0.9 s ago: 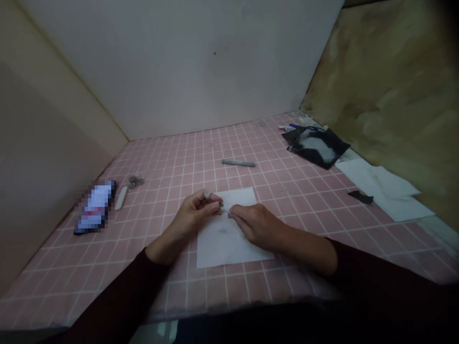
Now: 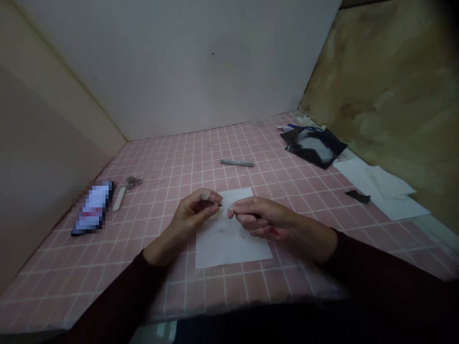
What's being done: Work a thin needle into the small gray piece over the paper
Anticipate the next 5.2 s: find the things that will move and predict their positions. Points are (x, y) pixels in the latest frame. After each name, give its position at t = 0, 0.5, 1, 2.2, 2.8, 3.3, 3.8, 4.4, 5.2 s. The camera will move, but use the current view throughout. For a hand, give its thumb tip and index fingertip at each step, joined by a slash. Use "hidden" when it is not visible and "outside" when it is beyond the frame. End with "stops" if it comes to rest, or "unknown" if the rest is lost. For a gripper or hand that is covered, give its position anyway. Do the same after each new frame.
right hand: (232, 210)/(229, 222) (235, 217)/(231, 224) (235, 216)/(232, 222) (233, 210)/(230, 220) (236, 215)/(235, 221) stops

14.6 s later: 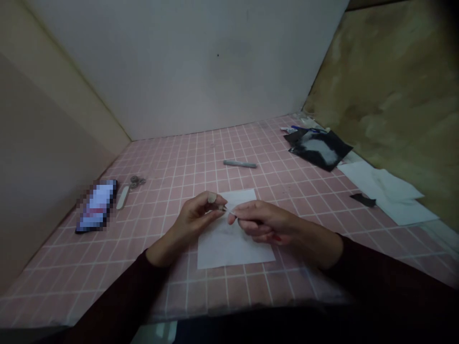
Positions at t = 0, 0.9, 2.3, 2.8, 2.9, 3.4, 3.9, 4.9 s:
left hand: (222, 213)/(224, 204) (222, 207)/(223, 203) (222, 212)/(223, 204) (221, 210)/(224, 204) (221, 210)/(224, 205) (221, 205)/(222, 200) (221, 209)/(222, 202) (220, 204)/(222, 202)
right hand: (236, 212)/(232, 222) (240, 220)/(234, 225) (235, 216)/(232, 227) (238, 211)/(236, 219) (239, 211)/(238, 216) (241, 220)/(235, 225) (235, 216)/(231, 227) (242, 220)/(234, 224)

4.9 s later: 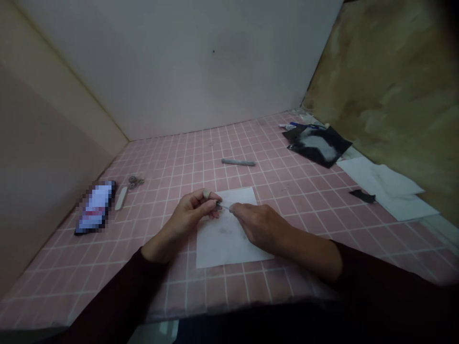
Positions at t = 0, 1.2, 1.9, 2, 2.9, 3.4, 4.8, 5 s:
thin metal needle: (226, 208) (235, 212) (229, 212) (235, 212) (231, 215) (227, 213) stops
right hand: (240, 219)/(233, 223) (236, 209)/(233, 217) (234, 213)/(231, 225) (236, 209)/(232, 218) (234, 210)/(230, 219) (234, 215)/(231, 225) (237, 215)/(235, 222) (240, 217)/(235, 222)

